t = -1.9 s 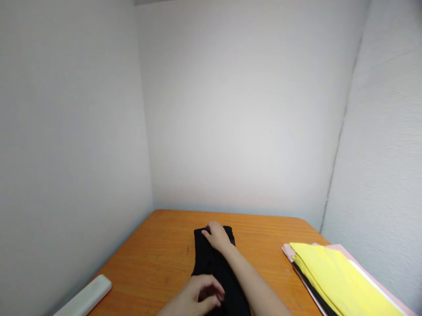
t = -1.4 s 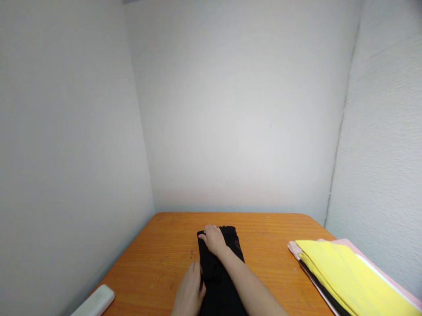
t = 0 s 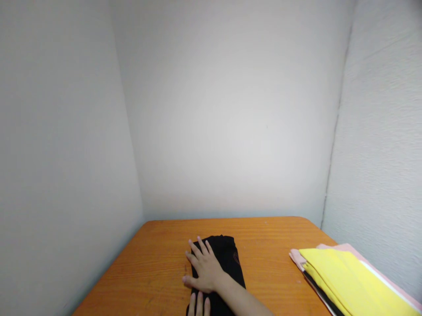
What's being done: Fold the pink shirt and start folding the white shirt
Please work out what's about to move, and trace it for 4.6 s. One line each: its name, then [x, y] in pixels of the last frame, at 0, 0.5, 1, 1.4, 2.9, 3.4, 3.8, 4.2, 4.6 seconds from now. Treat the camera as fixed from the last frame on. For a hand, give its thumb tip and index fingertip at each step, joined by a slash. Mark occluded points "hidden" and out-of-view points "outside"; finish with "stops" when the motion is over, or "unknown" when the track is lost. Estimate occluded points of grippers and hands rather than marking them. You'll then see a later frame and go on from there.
black shirt: [220, 268] [220, 268] [220, 268] [220, 268] [220, 268] [220, 268] [224, 290] outside outside
right hand: [184, 282]/[186, 254] [202, 254]/[206, 235] [219, 246]/[223, 234] [222, 254]/[226, 234] unknown

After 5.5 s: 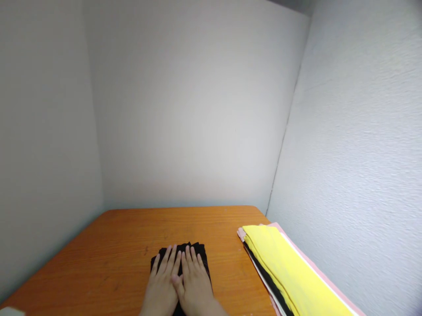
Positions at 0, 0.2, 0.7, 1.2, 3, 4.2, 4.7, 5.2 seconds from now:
black shirt: [179, 276] [179, 276] [179, 276] [179, 276] [301, 278] [296, 283] [296, 272] [223, 241]
yellow shirt: [287, 270] [287, 270] [287, 270] [287, 270] [287, 270] [287, 270] [260, 237] [206, 190]
pink shirt: [299, 251] [299, 251] [299, 251] [299, 251] [299, 251] [299, 251] [285, 232] [248, 201]
white shirt: [299, 255] [299, 255] [299, 255] [299, 255] [299, 255] [299, 255] [274, 224] [242, 186]
right hand: [176, 278]/[181, 254] [176, 277]/[181, 253] [176, 276]/[181, 255] [177, 275]/[183, 251] [314, 259]/[322, 257] [302, 261]/[308, 265] [291, 258]/[291, 260] [232, 219]/[239, 194]

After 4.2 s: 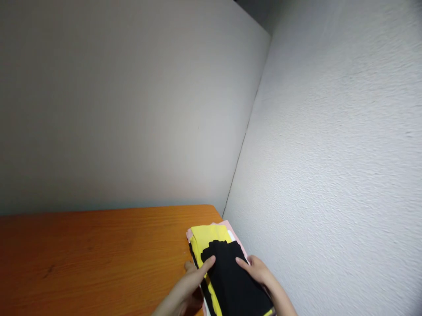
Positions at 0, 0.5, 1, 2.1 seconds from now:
black shirt: [232, 281] [229, 272] [134, 255] outside
yellow shirt: [211, 239] [204, 239] [136, 189] [1, 192]
pink shirt: [232, 232] [226, 233] [175, 203] outside
white shirt: [231, 236] [212, 217] [178, 185] outside
black garment: [206, 294] [204, 295] hidden outside
right hand: [239, 258]/[244, 262] [228, 258]/[229, 260] [156, 225]/[177, 195] [19, 175]/[23, 172]

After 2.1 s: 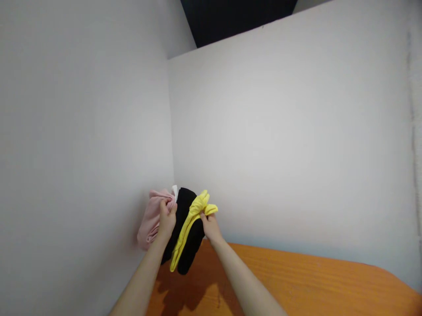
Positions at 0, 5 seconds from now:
yellow shirt: [192, 221] [210, 247]
pink shirt: [153, 219] outside
white shirt: [175, 192] [181, 246]
black garment: [179, 215] [167, 277]
left hand: [175, 203]/[172, 200] [236, 260]/[228, 248]
right hand: [200, 211]/[200, 208] outside

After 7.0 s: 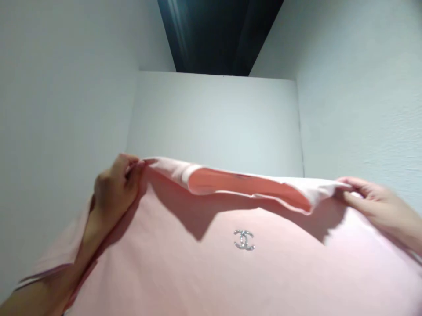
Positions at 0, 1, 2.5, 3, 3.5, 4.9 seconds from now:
pink shirt: [237, 259] [239, 258] [239, 258] [239, 258] [239, 258] [241, 272]
left hand: [142, 167]/[137, 165] [185, 230]/[184, 224] unknown
right hand: [347, 197]/[334, 197] [260, 264]/[255, 247] [257, 249]/[254, 239] [258, 251]/[254, 240] [287, 255]/[285, 244] [320, 222]/[323, 219]

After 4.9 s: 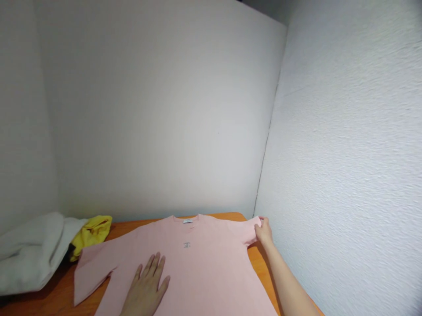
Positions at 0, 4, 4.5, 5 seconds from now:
pink shirt: [185, 272] hidden [156, 292] [157, 276]

